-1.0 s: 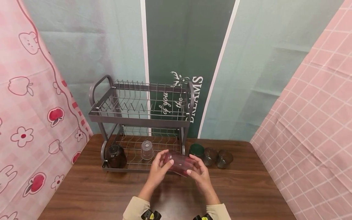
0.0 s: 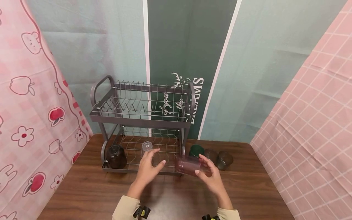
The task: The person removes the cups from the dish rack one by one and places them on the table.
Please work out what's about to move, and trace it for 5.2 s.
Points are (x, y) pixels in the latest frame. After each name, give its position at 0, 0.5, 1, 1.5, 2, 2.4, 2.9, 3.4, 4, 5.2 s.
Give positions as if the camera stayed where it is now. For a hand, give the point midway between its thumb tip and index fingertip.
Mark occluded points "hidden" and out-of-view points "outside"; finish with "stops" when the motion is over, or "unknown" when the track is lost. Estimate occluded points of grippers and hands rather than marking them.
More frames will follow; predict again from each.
pink translucent cup: (189, 166) (195, 168) (197, 170) (197, 170) (198, 171) (198, 170) (197, 170) (197, 170) (198, 170) (200, 167)
small clear glass: (147, 149) (147, 149) (147, 149) (147, 149) (147, 149) (147, 149) (150, 148) (150, 145) (154, 152) (163, 160)
left hand: (165, 157) (160, 155) (157, 152) (156, 149) (156, 148) (156, 147) (155, 147) (156, 143) (159, 149) (161, 157)
right hand: (202, 165) (205, 166) (203, 167) (201, 166) (201, 166) (199, 166) (198, 164) (200, 164) (199, 170) (188, 171)

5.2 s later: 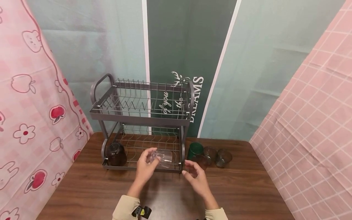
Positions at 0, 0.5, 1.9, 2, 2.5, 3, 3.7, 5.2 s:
small clear glass: (162, 158) (169, 166) (183, 169) (185, 170) (195, 174) (206, 175) (214, 172) (211, 170)
left hand: (160, 155) (167, 162) (158, 158) (156, 159) (145, 159) (134, 157) (126, 155) (123, 148)
right hand: (187, 169) (186, 167) (190, 168) (191, 168) (201, 170) (210, 171) (218, 170) (214, 168)

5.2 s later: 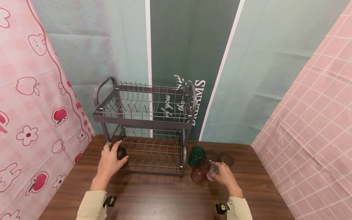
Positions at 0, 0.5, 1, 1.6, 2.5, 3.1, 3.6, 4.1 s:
large dark smoky cup: (120, 154) (120, 154) (120, 154) (126, 156) (138, 164) (148, 167) (159, 170) (162, 171)
left hand: (125, 150) (124, 151) (124, 150) (129, 151) (141, 159) (148, 161) (153, 164) (156, 165)
right hand: (216, 172) (215, 172) (214, 171) (215, 175) (207, 178) (196, 178) (188, 178) (186, 174)

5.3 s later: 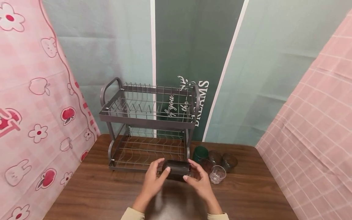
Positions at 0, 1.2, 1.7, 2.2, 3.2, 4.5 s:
large dark smoky cup: (177, 170) (210, 170) (222, 170) (233, 169) (233, 172) (233, 175)
left hand: (170, 165) (192, 175) (197, 179) (199, 181) (205, 189) (203, 187)
right hand: (190, 170) (216, 167) (227, 166) (238, 165) (241, 169) (241, 171)

